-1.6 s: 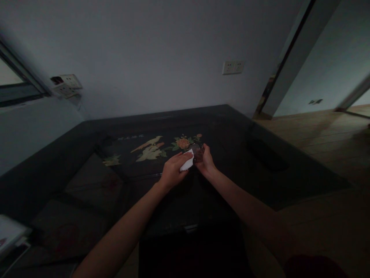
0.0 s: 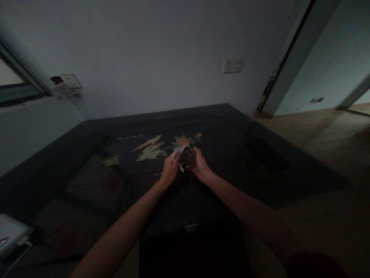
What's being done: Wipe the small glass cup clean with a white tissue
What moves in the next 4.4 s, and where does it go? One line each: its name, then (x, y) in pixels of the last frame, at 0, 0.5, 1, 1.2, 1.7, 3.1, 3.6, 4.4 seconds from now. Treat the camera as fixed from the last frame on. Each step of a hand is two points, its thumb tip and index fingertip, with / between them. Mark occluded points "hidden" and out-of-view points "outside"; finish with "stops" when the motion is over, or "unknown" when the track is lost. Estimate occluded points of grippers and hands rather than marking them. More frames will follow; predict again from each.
small glass cup: (188, 159) (197, 151) (199, 151) (199, 152) (192, 159) stops
white tissue: (180, 154) (183, 157) (190, 154) (192, 153) (189, 154) (184, 157) (185, 154) (186, 153)
left hand: (179, 153)/(183, 155) (183, 158)/(188, 160) (188, 164)/(196, 150) (189, 167)/(199, 151) (187, 162)/(195, 148) (183, 157)/(185, 162) (186, 158)/(190, 150) (187, 159)/(191, 149)
right hand: (194, 149)/(186, 151) (206, 144)/(198, 143) (206, 144)/(198, 144) (204, 144)/(195, 145) (195, 147)/(187, 149) (201, 147)/(193, 150) (196, 149)/(189, 151) (196, 148)/(189, 151)

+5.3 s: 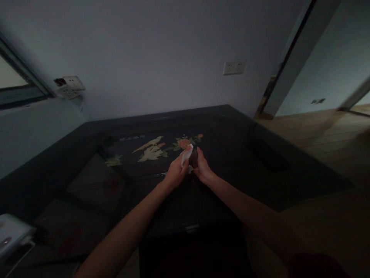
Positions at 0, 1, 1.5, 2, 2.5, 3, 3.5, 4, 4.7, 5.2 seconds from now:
left hand: (188, 160)/(192, 150) (185, 158)/(190, 153) (187, 159)/(192, 150) (187, 160)/(192, 153) (187, 161)/(193, 152) (186, 161)/(191, 159) (186, 158)/(190, 150) (187, 163)/(194, 158) (183, 155)/(187, 160) (187, 161)/(193, 160)
right hand: (197, 149)/(189, 151) (200, 147)/(192, 150) (199, 148)/(192, 151) (200, 148)/(192, 151) (200, 148)/(192, 151) (203, 147)/(195, 150) (197, 149)/(190, 152) (202, 147)/(195, 151) (198, 148)/(191, 152) (205, 146)/(198, 149)

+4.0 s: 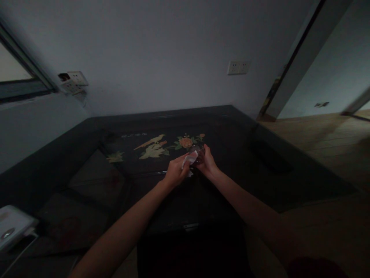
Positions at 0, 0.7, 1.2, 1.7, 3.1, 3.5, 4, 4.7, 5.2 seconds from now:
left hand: (189, 161)/(195, 157) (185, 154)/(188, 159) (189, 160)/(194, 159) (194, 161)/(201, 150) (190, 160)/(195, 155) (193, 165)/(202, 152) (193, 161)/(198, 148) (186, 158)/(186, 165) (192, 163)/(198, 151)

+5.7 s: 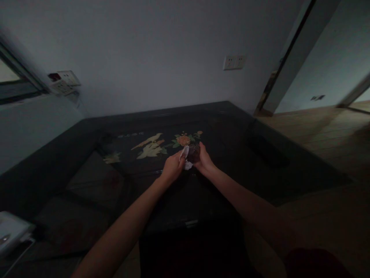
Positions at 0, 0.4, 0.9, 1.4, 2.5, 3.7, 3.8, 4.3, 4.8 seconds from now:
small glass cup: (194, 154) (197, 151) (192, 151) (219, 124) (211, 142) stops
white tissue: (186, 155) (188, 158) (183, 152) (184, 157) (184, 160) (187, 156) (189, 156) (214, 158) (220, 161)
left hand: (184, 155)/(187, 157) (187, 158)/(191, 157) (184, 153)/(188, 153) (180, 152)/(182, 156) (181, 155)/(181, 149) (179, 153)/(181, 148) (180, 154)/(181, 147) (192, 161)/(194, 151) (213, 166)/(214, 157)
right hand: (199, 144)/(192, 147) (204, 142)/(197, 146) (197, 140)/(189, 144) (224, 119)/(223, 116) (205, 144)/(208, 134) (193, 155)/(190, 147) (194, 154)/(191, 145) (220, 155)/(214, 146) (224, 159)/(219, 151)

